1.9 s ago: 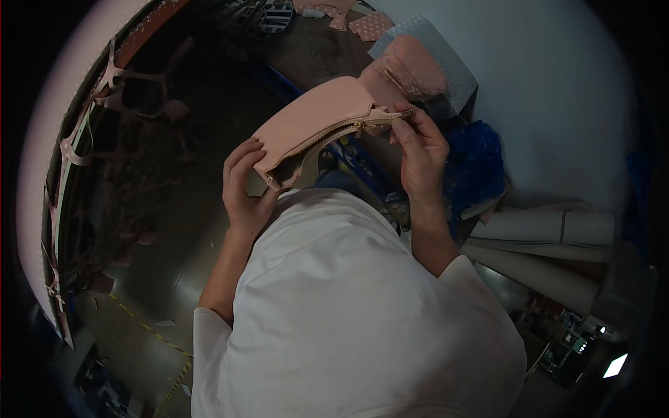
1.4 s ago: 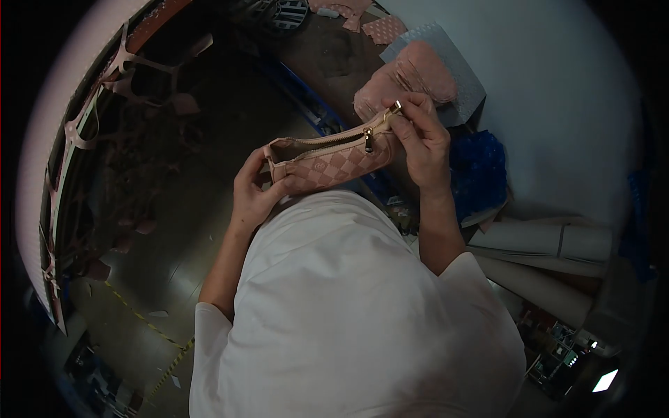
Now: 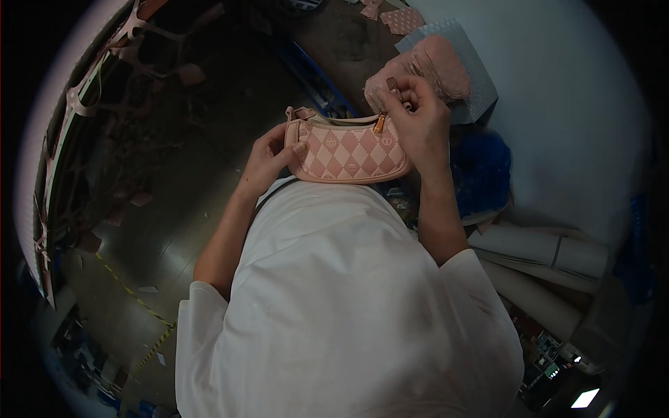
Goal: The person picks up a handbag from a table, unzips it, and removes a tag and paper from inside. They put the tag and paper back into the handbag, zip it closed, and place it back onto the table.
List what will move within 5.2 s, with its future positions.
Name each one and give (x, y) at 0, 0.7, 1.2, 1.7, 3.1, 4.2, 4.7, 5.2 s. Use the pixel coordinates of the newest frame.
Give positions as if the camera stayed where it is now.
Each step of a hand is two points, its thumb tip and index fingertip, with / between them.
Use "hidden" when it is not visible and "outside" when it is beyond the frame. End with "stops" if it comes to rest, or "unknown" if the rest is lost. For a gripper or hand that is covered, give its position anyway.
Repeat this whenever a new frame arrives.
pink checkered handbag: (347, 152) (346, 128) (343, 130) (337, 122) (309, 86) (328, 122) (328, 116) (323, 108)
left hand: (302, 145)/(302, 127) (299, 156)/(290, 122) (298, 157)/(288, 124) (294, 157)/(283, 123) (266, 142)/(252, 135) (289, 159)/(273, 127) (288, 160)/(276, 128) (279, 154)/(272, 122)
right hand: (386, 94)/(393, 90) (434, 111)/(418, 106) (440, 109)/(421, 109) (431, 107)/(417, 106) (431, 112)/(416, 95) (364, 124)/(379, 106) (381, 112)/(386, 104) (404, 103)/(410, 99)

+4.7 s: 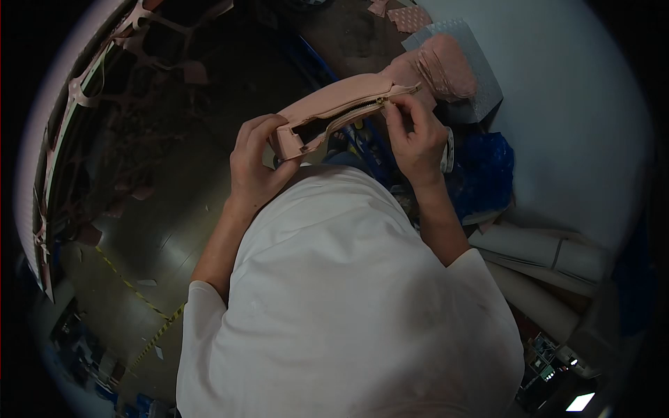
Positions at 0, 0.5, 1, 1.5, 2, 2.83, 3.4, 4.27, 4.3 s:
pink checkered handbag: (337, 110) (332, 101) (337, 110) (336, 108) (366, 120) (398, 127) (352, 127) (343, 143) (344, 142)
white barcode tag: hidden hidden hidden hidden (383, 119) (383, 119) (359, 143) (363, 127) (368, 126)
left hand: (294, 153)/(284, 120) (285, 146)/(280, 114) (289, 143)/(285, 107) (300, 138)/(293, 106) (323, 157)/(336, 140) (363, 147)/(377, 137) (333, 152)/(340, 145) (322, 157)/(332, 149) (322, 156)/(332, 149)
right hand: (391, 107)/(395, 99) (413, 99)/(419, 95) (386, 110)/(387, 89) (377, 99)/(382, 97) (403, 92)/(413, 100) (437, 107)/(445, 118) (367, 142)/(367, 132) stops

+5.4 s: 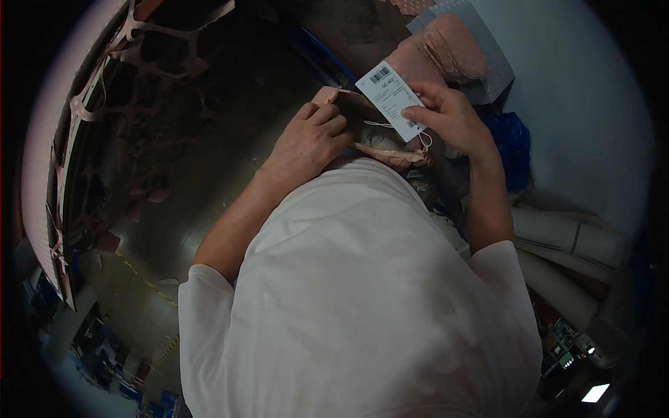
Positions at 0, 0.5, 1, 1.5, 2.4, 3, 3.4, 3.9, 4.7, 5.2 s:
pink checkered handbag: (368, 131) (377, 133) (374, 139) (369, 133) (367, 134) (370, 138) (377, 144) (377, 148) (355, 123) (363, 116)
white barcode tag: (393, 100) (412, 92) (410, 117) (412, 132) (406, 127) (406, 118) (411, 124) (391, 133) hidden hidden
left hand: (338, 146)/(346, 139) (339, 151)/(346, 144) (339, 154)/(347, 143) (339, 153)/(348, 142) (341, 153)/(350, 142) (341, 155)/(350, 142) (346, 158)/(361, 146) (353, 161)/(364, 147) (349, 158)/(357, 149) (354, 154)/(360, 145)
right hand: (407, 112)/(400, 91) (432, 101)/(419, 98) (432, 113)/(424, 98) (428, 107)/(419, 103) (419, 101)/(410, 97) (424, 105)/(418, 90) (437, 123)/(435, 109) (413, 140)/(417, 132) (366, 144)/(371, 143) (364, 126)/(359, 127)

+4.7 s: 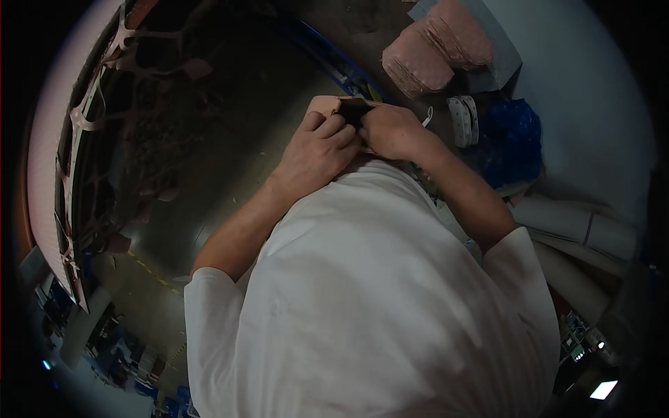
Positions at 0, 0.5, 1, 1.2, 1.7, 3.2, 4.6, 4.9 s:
pink checkered handbag: (353, 115) (361, 108) (360, 107) (358, 107) (361, 129) (362, 124) (359, 129) (368, 127)
white crumpled paper packet: hidden hidden hidden hidden (379, 113) (390, 121) (381, 98) (377, 128)
right hand: (367, 136)/(373, 135) (364, 118)/(360, 119) (366, 125)/(368, 128) (364, 129)/(368, 124) (387, 120)/(385, 107) (396, 110)/(394, 114) (397, 97)/(393, 93) (389, 111)/(382, 98)

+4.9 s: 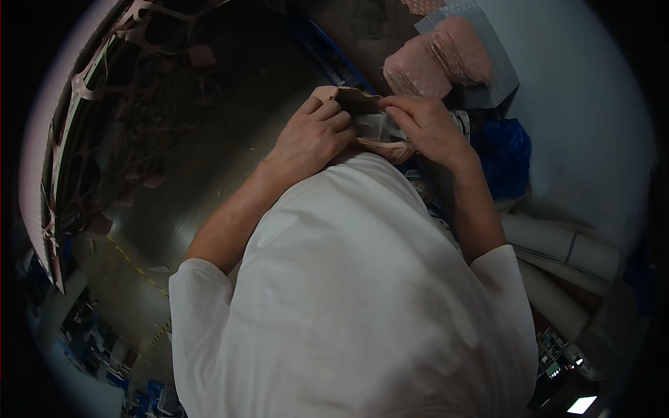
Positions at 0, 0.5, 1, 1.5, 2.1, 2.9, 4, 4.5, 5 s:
white barcode tag: hidden hidden (375, 107) (379, 113) (378, 115) (377, 115) (367, 122) (375, 128) (375, 128)
left hand: (343, 141)/(347, 137) (346, 144)/(351, 141) (352, 141)/(352, 140) (349, 141)/(353, 136) (346, 140)/(352, 133) (346, 138)/(353, 132) (348, 143)/(348, 140) (345, 140)/(347, 138) (347, 137)/(356, 125)
right hand: (389, 112)/(384, 99) (389, 124)/(387, 115) (400, 112)/(403, 110) (397, 110)/(393, 104) (394, 112)/(390, 106) (392, 113)/(388, 107) (378, 111)/(377, 108) (428, 112)/(430, 97) (407, 136)/(414, 104)

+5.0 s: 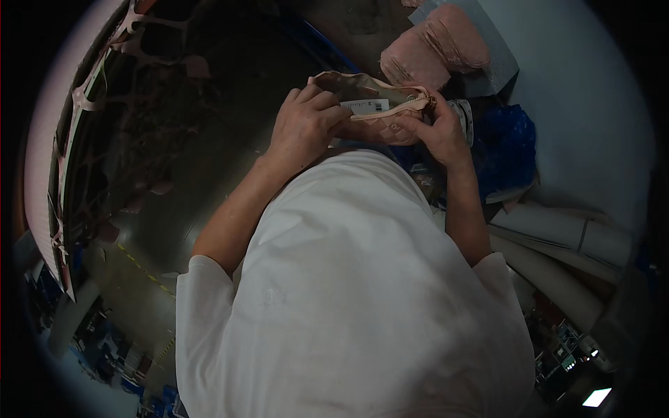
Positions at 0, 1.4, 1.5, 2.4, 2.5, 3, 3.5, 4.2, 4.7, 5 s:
pink checkered handbag: (371, 113) (351, 105) (349, 105) (303, 108) (285, 111) (328, 88) (301, 93) (324, 90) (323, 96) (335, 109)
left hand: (338, 126)/(347, 112) (319, 123)/(294, 83) (318, 125)/(293, 84) (386, 116)/(361, 107) (374, 113)/(351, 113) (327, 85)/(316, 93) (258, 63)/(252, 67) (282, 72)/(278, 76) (268, 83)/(266, 87) (275, 77)/(268, 68)
right hand: (399, 119)/(404, 87) (439, 94)/(427, 81) (439, 94)/(429, 84) (386, 109)/(377, 101) (378, 111)/(369, 104) (366, 98)/(359, 92) (369, 95)/(362, 89) (360, 92)/(376, 45) (357, 133)/(362, 78) (383, 97)/(390, 76)

